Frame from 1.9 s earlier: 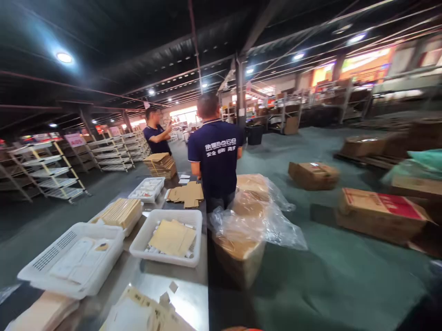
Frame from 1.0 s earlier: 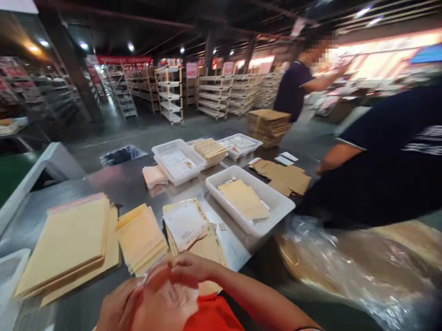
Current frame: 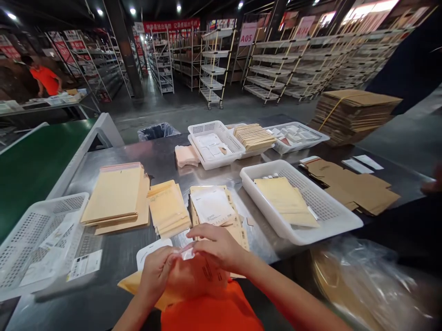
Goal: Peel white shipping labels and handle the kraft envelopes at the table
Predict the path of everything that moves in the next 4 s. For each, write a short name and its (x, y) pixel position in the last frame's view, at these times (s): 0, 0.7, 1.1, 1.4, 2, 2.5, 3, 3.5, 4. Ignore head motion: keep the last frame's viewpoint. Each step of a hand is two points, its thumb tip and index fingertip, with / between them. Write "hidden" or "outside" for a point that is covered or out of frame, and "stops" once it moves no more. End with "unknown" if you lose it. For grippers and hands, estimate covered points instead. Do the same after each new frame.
small kraft envelope: (162, 285) (153, 280) (158, 273) (182, 266) (193, 250) (195, 245) (191, 243) (184, 251) (162, 265)
left hand: (175, 252)/(182, 256) (183, 256)/(191, 260) (183, 256)/(185, 262) (176, 249)/(175, 245) (174, 253)/(167, 235) (177, 255)/(178, 253) (181, 247)/(176, 243) (165, 250)/(168, 251) (138, 251)/(139, 252)
right hand: (198, 248)/(190, 251) (197, 259)/(190, 267) (191, 260)/(199, 263) (201, 246)/(203, 254) (211, 228)/(210, 232) (219, 230)/(215, 237) (216, 233)/(210, 239) (205, 234)/(212, 216) (201, 243)/(201, 241)

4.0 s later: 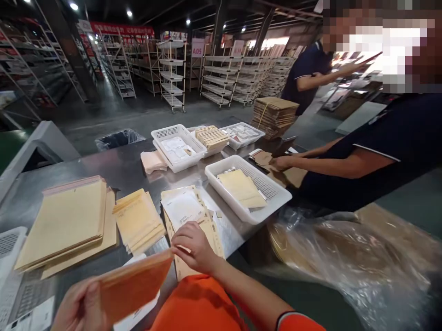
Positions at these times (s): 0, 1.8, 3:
small kraft envelope: (135, 286) (248, 191) (248, 191)
white printed pouch: (184, 209) (184, 209) (157, 244)
left hand: (98, 282)/(101, 282) (132, 286)/(130, 286) (126, 273)/(129, 270)
right hand: (172, 249)/(172, 246) (227, 205)/(231, 203) (182, 229)/(183, 233)

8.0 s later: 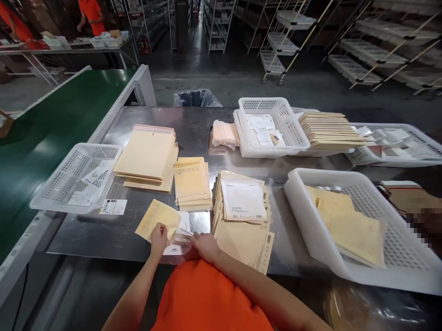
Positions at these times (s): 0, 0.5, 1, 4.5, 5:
small kraft envelope: (158, 222) (166, 222) (170, 217) (196, 225) (222, 236)
left hand: (167, 228)/(169, 232) (175, 227)/(177, 228) (185, 228)/(189, 228) (159, 218)/(170, 218) unknown
right hand: (195, 243)/(190, 241) (190, 240)/(190, 238) (190, 229)/(190, 227) (221, 231)/(219, 213) (272, 224)/(272, 226)

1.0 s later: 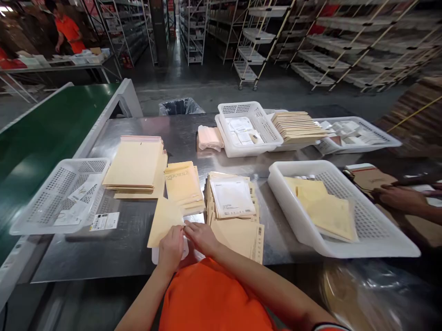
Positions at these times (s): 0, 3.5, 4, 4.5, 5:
small kraft envelope: (165, 223) (190, 226) (215, 235) (333, 214) (333, 214)
left hand: (180, 232)/(184, 232) (151, 222)/(162, 222) unknown
right hand: (185, 233)/(185, 231) (212, 228)/(209, 212) (257, 215)/(258, 217) (301, 226)/(303, 229) (242, 203)/(249, 202)

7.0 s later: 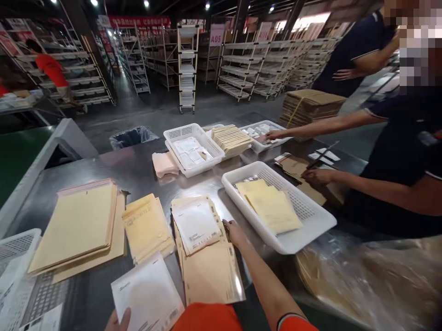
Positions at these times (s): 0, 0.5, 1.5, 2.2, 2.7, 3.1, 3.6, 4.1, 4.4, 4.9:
small kraft envelope: (146, 226) (146, 226) (146, 226) (146, 223) (144, 224) (27, 283) (116, 310) outside (113, 307) (118, 306)
white printed pouch: (153, 303) (155, 294) (151, 284) (189, 266) (180, 269) (171, 280) (152, 299) (147, 319) (145, 323) hidden
tiny square sachet: (226, 223) (194, 242) hidden hidden hidden hidden hidden hidden hidden hidden
right hand: (228, 229)/(224, 224) (198, 244)/(196, 238) (163, 310)/(168, 280) (205, 297)/(202, 278) (201, 292)/(198, 279) (192, 300)/(191, 283) (178, 309)/(175, 297) (170, 306)/(165, 305) (163, 311)/(160, 311) (160, 316)/(150, 279)

